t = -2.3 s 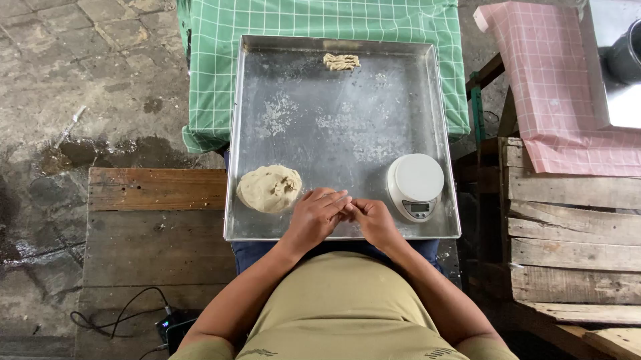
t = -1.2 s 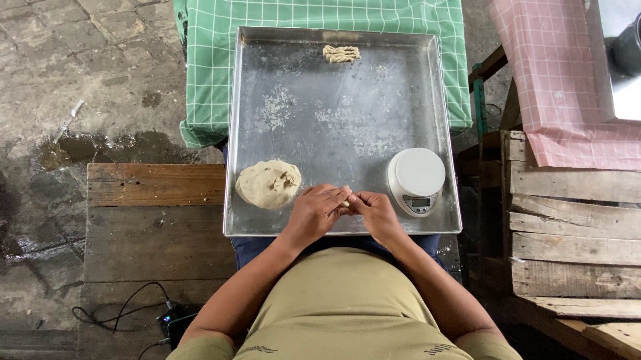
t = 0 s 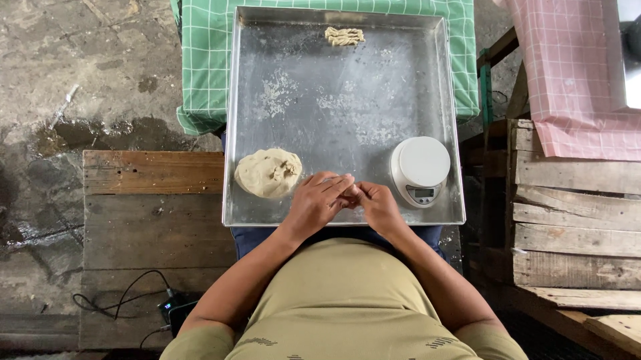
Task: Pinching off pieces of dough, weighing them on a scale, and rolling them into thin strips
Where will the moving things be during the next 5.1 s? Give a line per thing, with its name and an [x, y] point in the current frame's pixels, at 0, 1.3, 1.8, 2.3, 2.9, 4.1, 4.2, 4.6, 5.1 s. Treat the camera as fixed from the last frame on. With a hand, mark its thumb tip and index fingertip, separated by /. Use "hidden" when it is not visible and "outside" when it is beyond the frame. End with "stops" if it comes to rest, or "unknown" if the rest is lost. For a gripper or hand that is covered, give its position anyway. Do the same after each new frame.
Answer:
small piece of dough: [352, 189] [347, 178] [346, 178] [346, 178] [345, 178] [344, 182] [343, 181] [343, 178] [344, 175]
left hand: [350, 198]/[351, 182] [347, 181]/[349, 167] [340, 182]/[351, 170] [339, 176]/[346, 176] [349, 184]/[349, 162] [347, 181]/[349, 169] [344, 179]/[346, 172] stops
right hand: [351, 186]/[346, 198] [341, 175]/[336, 181] [341, 175]/[332, 189] [344, 172]/[329, 184] [348, 176]/[344, 175] [344, 170]/[338, 181] [344, 169]/[335, 183] [341, 176]/[339, 186] [346, 170]/[342, 173]

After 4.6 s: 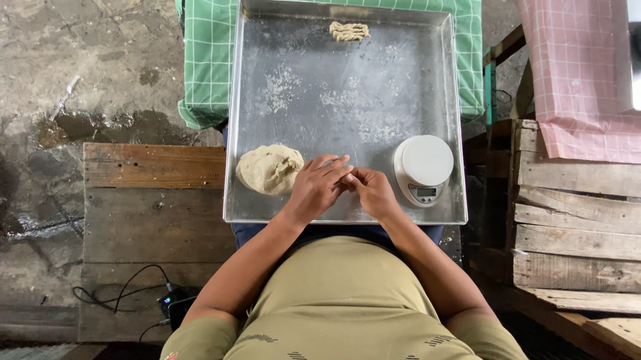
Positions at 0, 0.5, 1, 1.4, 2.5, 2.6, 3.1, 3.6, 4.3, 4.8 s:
right hand: [343, 173]/[342, 183] [349, 168]/[344, 170] [348, 171]/[342, 181] [343, 174]/[341, 179] [342, 168]/[338, 180] [341, 173]/[341, 181] [346, 170]/[339, 181] [346, 167]/[339, 180] [340, 174]/[338, 176] [345, 169]/[340, 181]

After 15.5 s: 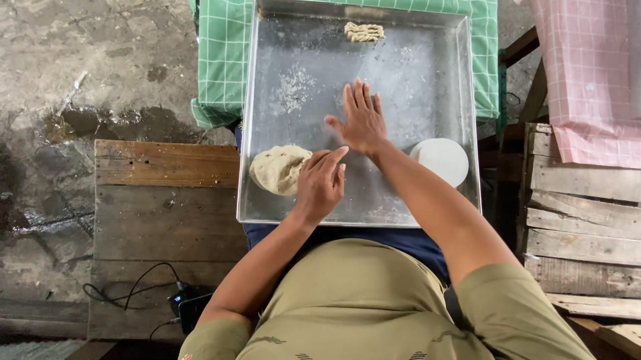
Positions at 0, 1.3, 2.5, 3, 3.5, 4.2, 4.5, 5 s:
left hand: [341, 164]/[346, 149] [341, 165]/[345, 147] [340, 162]/[339, 139] [364, 183]/[363, 152] [355, 175]/[352, 140] [368, 189]/[367, 156] [366, 165]/[366, 137] [359, 164]/[367, 137]
right hand: [324, 121]/[347, 88] [328, 136]/[343, 98] [335, 139]/[343, 103] [371, 170]/[371, 141] [374, 176]/[371, 145] [381, 185]/[374, 154] [382, 167]/[373, 135] [383, 170]/[375, 138]

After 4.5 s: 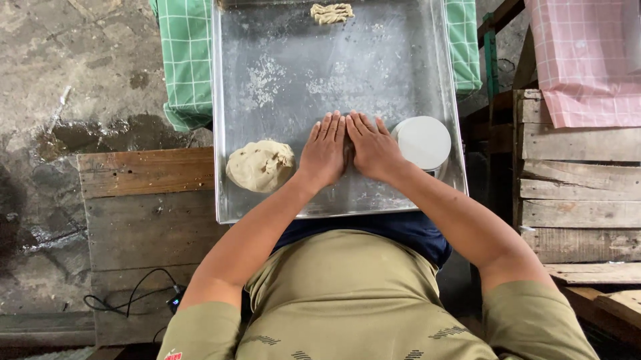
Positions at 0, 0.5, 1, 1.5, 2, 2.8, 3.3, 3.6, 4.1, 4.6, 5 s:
left hand: [345, 151]/[342, 121] [338, 150]/[343, 122] [351, 183]/[345, 151] [340, 170]/[341, 141] [341, 191]/[339, 160] [339, 168]/[342, 140] [337, 168]/[341, 139] [337, 196]/[332, 168] [337, 166]/[342, 140] [333, 170]/[341, 142] [336, 173]/[336, 145]
right hand: [361, 151]/[349, 119] [363, 154]/[351, 122] [358, 183]/[351, 150] [359, 173]/[352, 143] [359, 183]/[356, 154] [354, 171]/[349, 140] [356, 174]/[351, 141] [364, 192]/[360, 163] [358, 175]/[348, 142] [360, 181]/[348, 147] [351, 177]/[348, 149]

